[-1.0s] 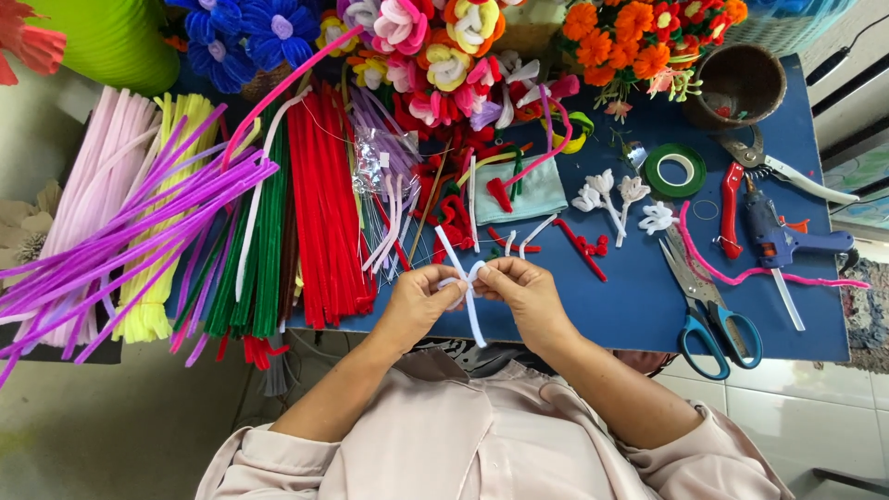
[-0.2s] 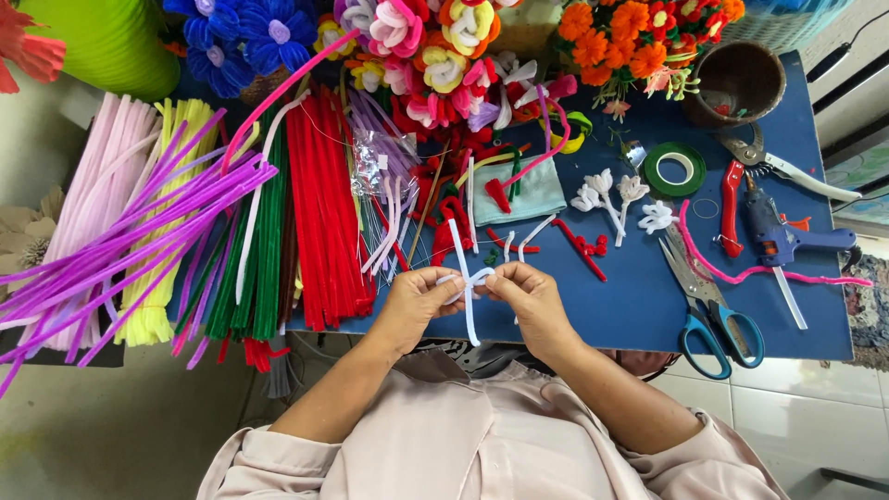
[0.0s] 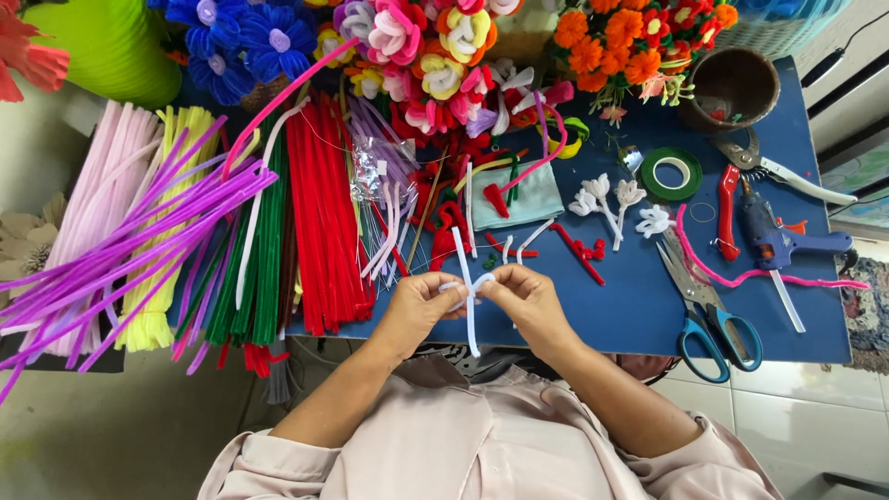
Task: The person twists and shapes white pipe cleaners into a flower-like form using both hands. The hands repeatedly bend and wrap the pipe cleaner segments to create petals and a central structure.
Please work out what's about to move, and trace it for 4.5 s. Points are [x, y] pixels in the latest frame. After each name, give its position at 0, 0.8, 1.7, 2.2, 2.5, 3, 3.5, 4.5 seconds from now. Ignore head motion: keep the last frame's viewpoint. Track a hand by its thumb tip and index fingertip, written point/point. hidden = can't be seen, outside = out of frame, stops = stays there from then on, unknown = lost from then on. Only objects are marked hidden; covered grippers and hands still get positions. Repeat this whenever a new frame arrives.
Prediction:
left hand: [467, 288]/[469, 286] [467, 291]/[471, 287] [465, 294]/[467, 293] [459, 284]/[460, 281] [459, 282]/[459, 280] [459, 289]/[460, 287] [462, 301]/[465, 293] [463, 306]/[461, 302]
right hand: [478, 278]/[481, 284] [475, 285]/[477, 285] [481, 297]/[469, 292] [478, 290]/[477, 282] [471, 293]/[466, 289] [464, 292]/[461, 286] [486, 273]/[472, 313] [470, 301]/[467, 307]

